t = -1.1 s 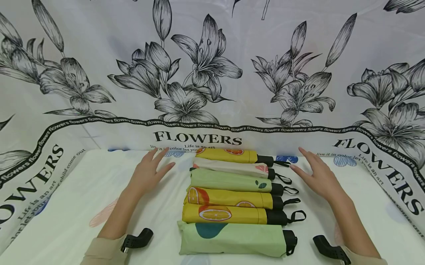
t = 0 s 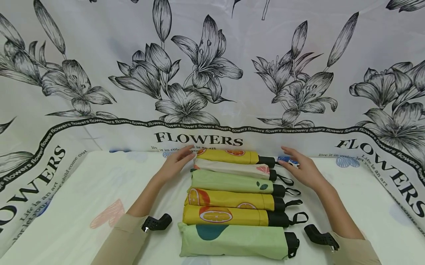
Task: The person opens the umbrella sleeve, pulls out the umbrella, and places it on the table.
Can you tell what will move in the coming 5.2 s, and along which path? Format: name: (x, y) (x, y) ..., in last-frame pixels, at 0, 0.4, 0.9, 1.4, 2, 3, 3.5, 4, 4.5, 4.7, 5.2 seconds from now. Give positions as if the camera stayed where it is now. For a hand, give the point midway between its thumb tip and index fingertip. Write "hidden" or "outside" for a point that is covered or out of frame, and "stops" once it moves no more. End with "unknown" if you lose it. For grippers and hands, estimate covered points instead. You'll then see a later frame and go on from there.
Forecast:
black and yellow folded umbrella: (239, 157) (239, 157) (239, 157) (239, 156) (240, 157) (242, 156) (244, 157) (248, 157) (253, 157) (255, 158) (259, 158)
left hand: (188, 150) (192, 153) (194, 152) (195, 154) (195, 153) (195, 154) (195, 155) stops
right hand: (277, 154) (271, 157) (269, 159) (267, 160) (267, 160) (271, 159) (273, 159) (276, 159) (280, 159) (281, 159) (286, 159)

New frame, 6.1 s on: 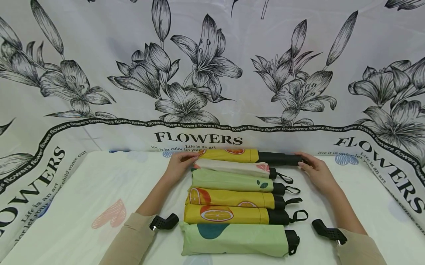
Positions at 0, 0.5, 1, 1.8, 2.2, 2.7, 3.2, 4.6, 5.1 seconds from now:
black and yellow folded umbrella: (266, 158) (272, 157) (278, 158) (278, 159) (278, 159) (278, 159) (279, 159) (292, 161) (299, 161)
right hand: (293, 157) (300, 156) (305, 158) (295, 153) (277, 158) (275, 160) (276, 160) (290, 162) (297, 162)

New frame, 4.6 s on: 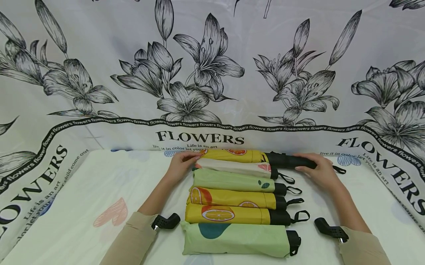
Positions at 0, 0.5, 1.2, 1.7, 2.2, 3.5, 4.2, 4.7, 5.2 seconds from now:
black and yellow folded umbrella: (294, 161) (301, 161) (309, 162) (311, 161) stops
right hand: (292, 162) (299, 162) (311, 161) (315, 160) (318, 159) (320, 154) (297, 155) (281, 162) (274, 166)

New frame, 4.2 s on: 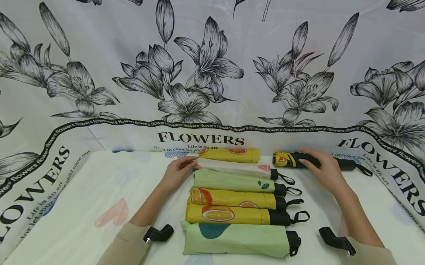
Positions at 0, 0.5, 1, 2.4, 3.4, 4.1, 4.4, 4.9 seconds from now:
black and green folded umbrella: (239, 168) (239, 168) (239, 168) (240, 168) (243, 168) (249, 168) stops
right hand: (296, 155) (281, 162) (273, 167) (270, 173) (272, 172) (280, 171) stops

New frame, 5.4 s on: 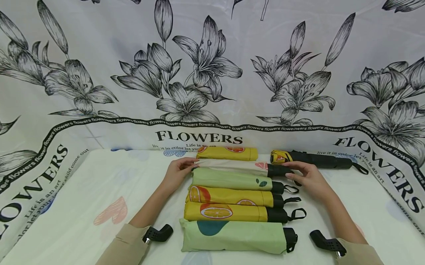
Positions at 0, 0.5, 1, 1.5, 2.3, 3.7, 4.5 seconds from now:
black and green folded umbrella: (252, 167) (257, 168) (263, 168) (269, 170) (276, 170) (291, 172) (293, 172)
right hand: (281, 170) (286, 170) (291, 169) (297, 170) (304, 171) (322, 174) (307, 164)

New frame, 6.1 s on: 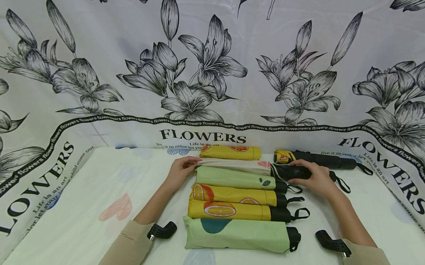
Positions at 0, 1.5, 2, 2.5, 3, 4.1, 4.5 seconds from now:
black and green folded umbrella: (299, 172) (312, 171) (318, 172) stops
right hand: (286, 173) (306, 173) (313, 173) (314, 173) (315, 172) (316, 170) (318, 166)

